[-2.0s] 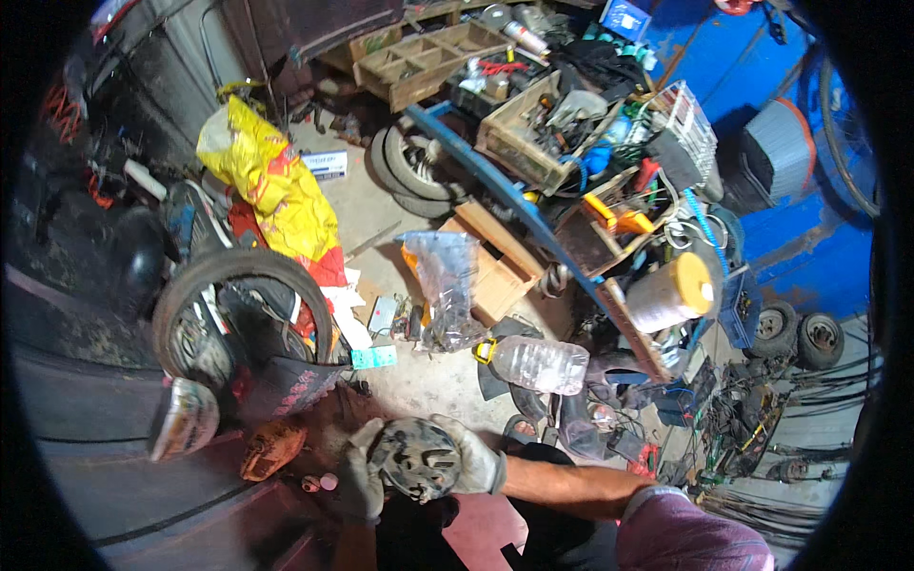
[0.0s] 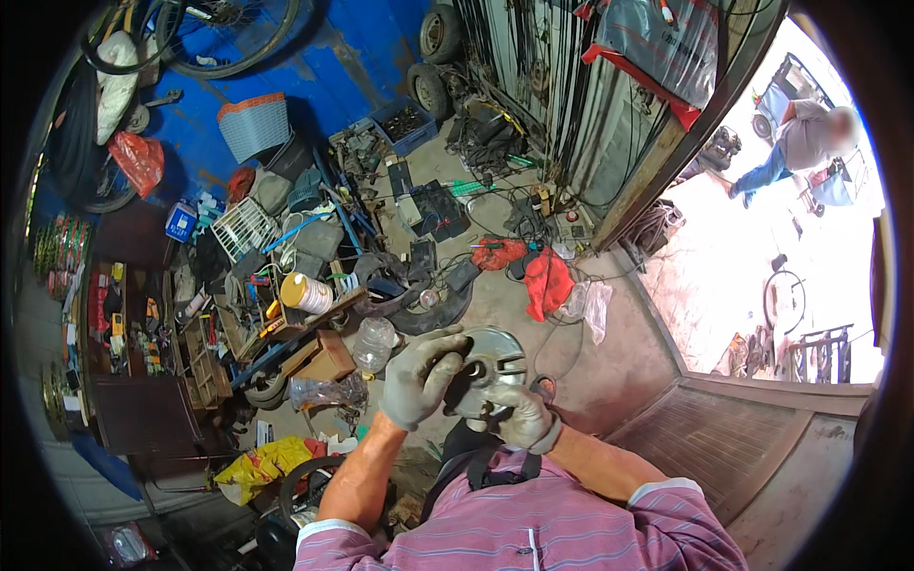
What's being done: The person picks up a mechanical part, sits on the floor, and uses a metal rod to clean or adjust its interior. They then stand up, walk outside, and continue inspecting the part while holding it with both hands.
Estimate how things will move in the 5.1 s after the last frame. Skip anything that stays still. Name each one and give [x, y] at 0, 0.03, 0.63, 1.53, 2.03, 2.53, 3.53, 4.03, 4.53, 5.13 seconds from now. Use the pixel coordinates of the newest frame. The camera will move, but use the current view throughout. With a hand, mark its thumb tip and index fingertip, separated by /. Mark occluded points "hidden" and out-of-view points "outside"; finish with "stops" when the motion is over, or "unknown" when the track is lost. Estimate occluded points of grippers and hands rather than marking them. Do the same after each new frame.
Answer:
round metal drum brake plate with lever: [483, 371] [484, 367] [528, 315] [667, 287] [670, 254] [587, 141] [560, 113] [590, 156] [614, 195] [657, 238]
left hand: [456, 358]/[457, 339] [459, 354]/[461, 337] [516, 289]/[528, 271] [664, 291]/[663, 258] [667, 239]/[664, 215] [568, 129]/[564, 112] [523, 82]/[527, 79] outside unknown
right hand: [490, 395]/[471, 379] [494, 394]/[473, 378] [547, 319]/[533, 305] [671, 289]/[653, 278] [671, 265]/[656, 255] [597, 159]/[587, 154] [573, 135]/[567, 134] [576, 139]/[567, 140] [616, 173]/[612, 171] [655, 236]/[652, 232]

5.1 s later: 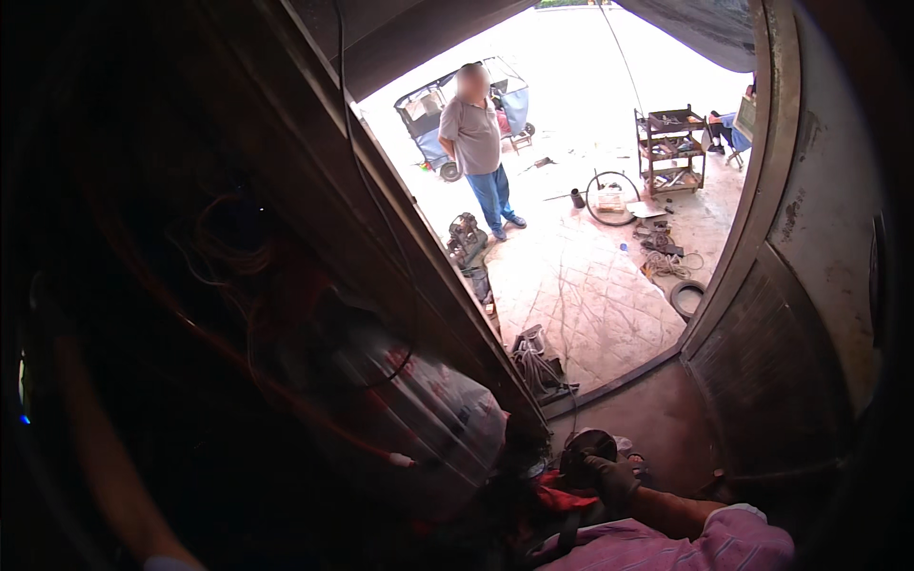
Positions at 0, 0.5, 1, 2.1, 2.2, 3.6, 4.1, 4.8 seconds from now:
round metal drum brake plate with lever: [587, 455] [631, 384] [628, 307] [580, 196] [576, 188] [537, 151] [542, 136] [542, 133]
left hand: [51, 290]/[48, 283] [385, 523]/[373, 518] [597, 298]/[601, 298] [536, 189]/[540, 187] [545, 186]/[549, 183] [509, 155]/[508, 155] [523, 140]/[520, 140] [530, 134]/[527, 135]
right hand: [586, 460]/[579, 455] [628, 388]/[613, 390] [632, 314]/[620, 319] [585, 197]/[576, 198] [582, 193]/[574, 195] [540, 150]/[536, 151] [546, 136]/[539, 137] [546, 134]/[539, 136]

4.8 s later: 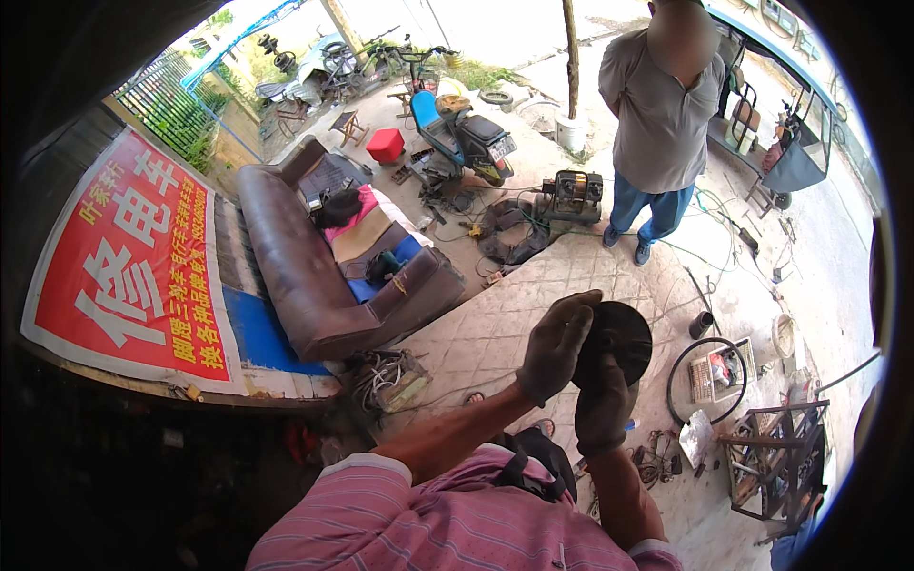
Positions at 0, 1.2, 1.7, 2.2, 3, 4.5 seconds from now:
round metal drum brake plate with lever: [611, 345] [596, 341] [594, 355] [598, 349] [595, 278] [682, 232]
left hand: [584, 316]/[595, 300] [560, 308]/[568, 300] [548, 290]/[580, 297] [579, 319]/[578, 312] [571, 232]/[582, 242] [664, 190]/[672, 202]
right hand: [608, 358]/[612, 333] [591, 354]/[597, 331] [590, 369]/[591, 350] [593, 359]/[593, 342] [591, 280]/[597, 268] [679, 228]/[684, 225]

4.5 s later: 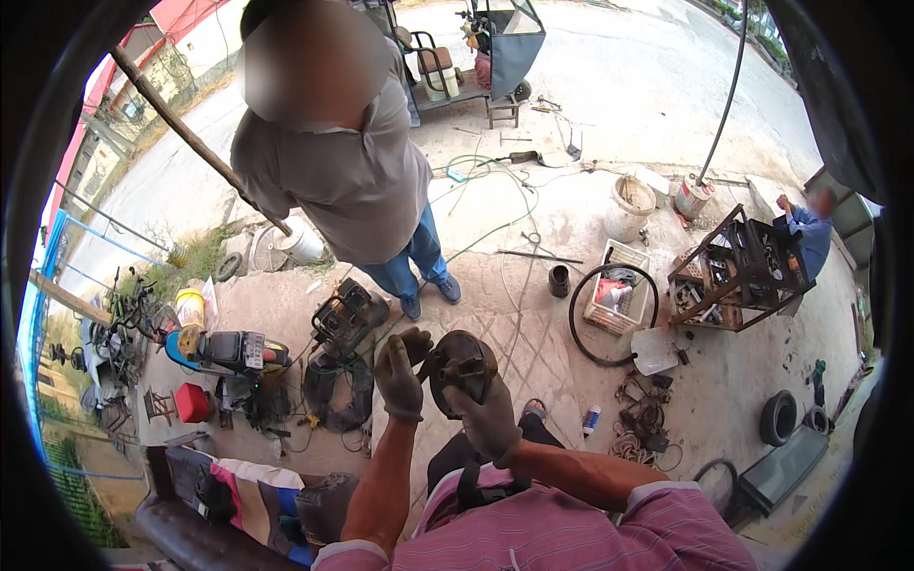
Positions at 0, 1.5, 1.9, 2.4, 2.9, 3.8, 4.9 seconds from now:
round metal drum brake plate with lever: [463, 373] [546, 310] [551, 306] [548, 314] [545, 323] [545, 319] [546, 312]
left hand: [393, 340]/[418, 330] [489, 296]/[512, 285] [500, 293]/[519, 277] [491, 297]/[511, 284] [469, 292]/[497, 285] [471, 292]/[497, 281] [466, 274]/[493, 264]
right hand: [452, 390]/[456, 370] [546, 325]/[547, 304] [550, 323]/[550, 301] [547, 327]/[548, 301] [543, 337]/[541, 315] [546, 334]/[545, 314] [542, 323]/[543, 302]

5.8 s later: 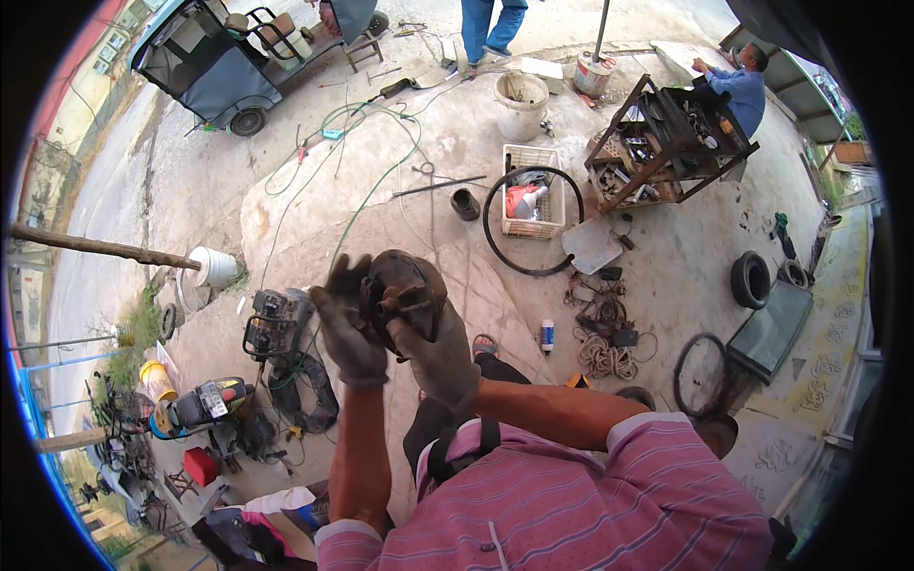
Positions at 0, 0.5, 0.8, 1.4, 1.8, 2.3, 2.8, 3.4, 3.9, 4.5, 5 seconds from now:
round metal drum brake plate with lever: [401, 301] [431, 301] [416, 307] [412, 313] [358, 303] [290, 331] [361, 167] [336, 92] [305, 63] [317, 53] [324, 54]
left hand: [306, 292]/[346, 259] [326, 273]/[367, 243] [297, 284]/[339, 263] [338, 292]/[363, 264] [292, 303]/[332, 276] [267, 311]/[292, 290] [322, 174]/[355, 200] [287, 81]/[313, 80] [264, 60]/[289, 50] [291, 49]/[308, 50] [297, 45]/[313, 48]
right hand: [397, 327]/[395, 296] [422, 317]/[421, 289] [413, 328]/[407, 305] [423, 325]/[404, 298] [362, 330]/[355, 291] [312, 348]/[296, 333] [360, 171]/[349, 157] [340, 105]/[335, 101] [319, 74]/[314, 72] [316, 63]/[315, 61] [321, 71]/[319, 65]

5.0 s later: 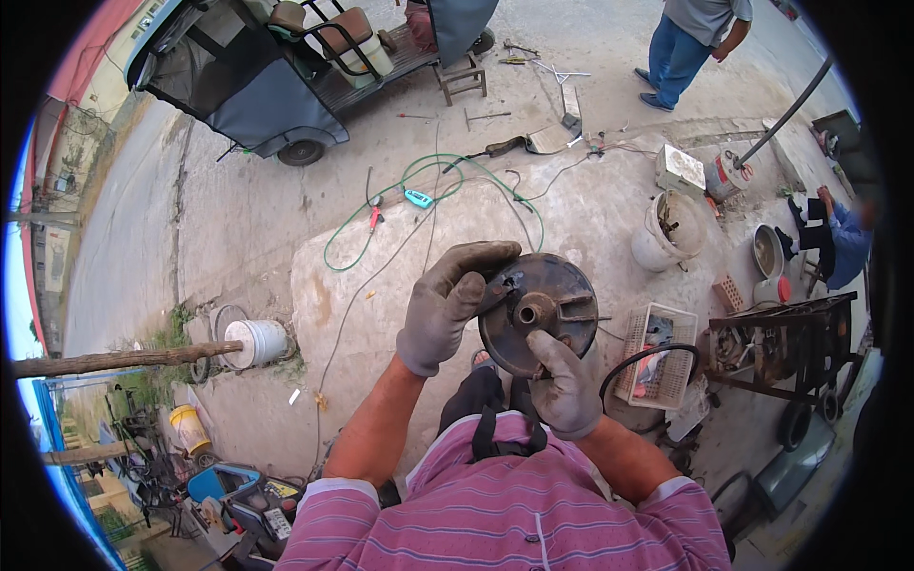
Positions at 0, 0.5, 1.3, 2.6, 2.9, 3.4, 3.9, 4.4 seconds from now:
round metal drum brake plate with lever: [537, 313] [545, 296] [551, 272] [553, 293] [554, 267] [542, 283] [547, 291] [555, 283]
left hand: [467, 272]/[492, 249] [437, 237]/[483, 226] [457, 236]/[518, 222] [452, 208]/[506, 215] [471, 232]/[525, 224] [448, 233]/[502, 225] [431, 203]/[485, 203] [449, 198]/[507, 198]
right hand: [520, 351]/[517, 330] [523, 333]/[524, 309] [536, 305]/[545, 281] [529, 318]/[546, 292] [529, 311]/[539, 287] [518, 313]/[543, 269] [513, 324]/[517, 303] [524, 318]/[527, 294]

